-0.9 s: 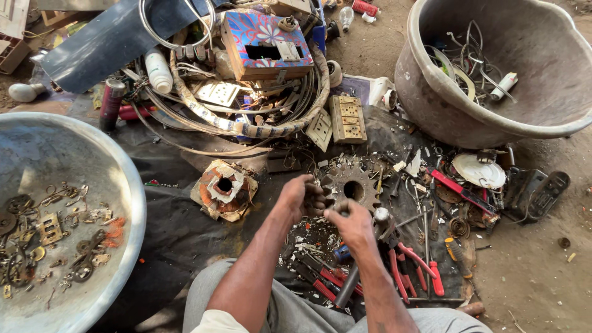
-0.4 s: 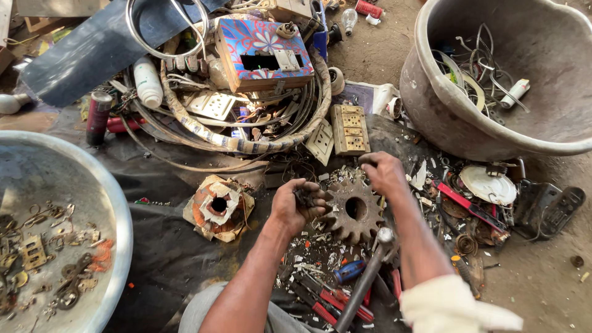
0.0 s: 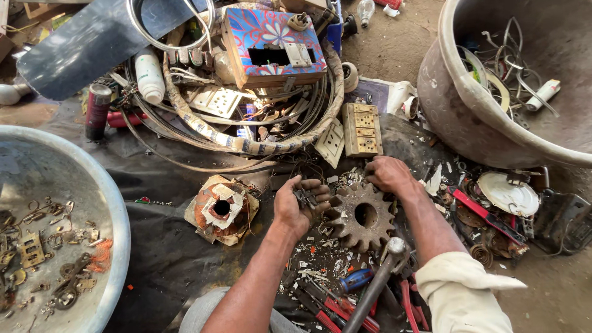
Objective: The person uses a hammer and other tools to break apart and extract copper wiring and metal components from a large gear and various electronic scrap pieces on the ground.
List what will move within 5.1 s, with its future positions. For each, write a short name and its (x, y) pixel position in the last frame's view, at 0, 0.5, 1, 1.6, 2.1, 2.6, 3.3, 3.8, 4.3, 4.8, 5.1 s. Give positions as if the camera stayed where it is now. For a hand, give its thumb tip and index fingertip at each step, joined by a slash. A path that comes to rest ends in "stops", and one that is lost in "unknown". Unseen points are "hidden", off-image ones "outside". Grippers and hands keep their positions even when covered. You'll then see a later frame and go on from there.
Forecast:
left hand: (297, 176)/(318, 181) (300, 176)/(313, 185) (294, 177)/(308, 182) (281, 172)/(305, 176) (290, 173)/(300, 180) (297, 180)/(308, 187) (299, 176)/(306, 184) stops
right hand: (367, 181)/(369, 176) (364, 168)/(366, 169) (338, 176)/(339, 175) (333, 183)/(333, 186) (347, 183)/(346, 183) (336, 207)/(336, 202) (389, 161)/(391, 162) (337, 185)/(340, 185) (327, 184)/(328, 189) (366, 166)/(367, 163) (366, 167)/(370, 164)

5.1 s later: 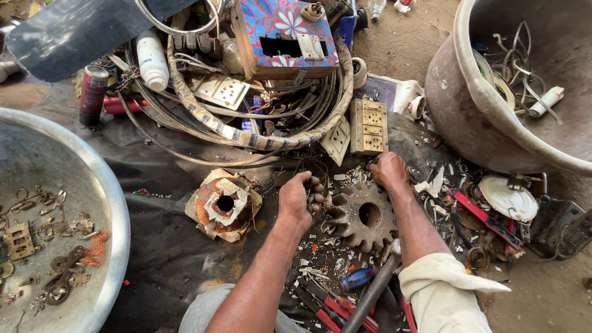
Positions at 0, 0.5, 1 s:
right hand: (373, 168)/(377, 164) (392, 169)/(389, 164) (378, 167)/(382, 165)

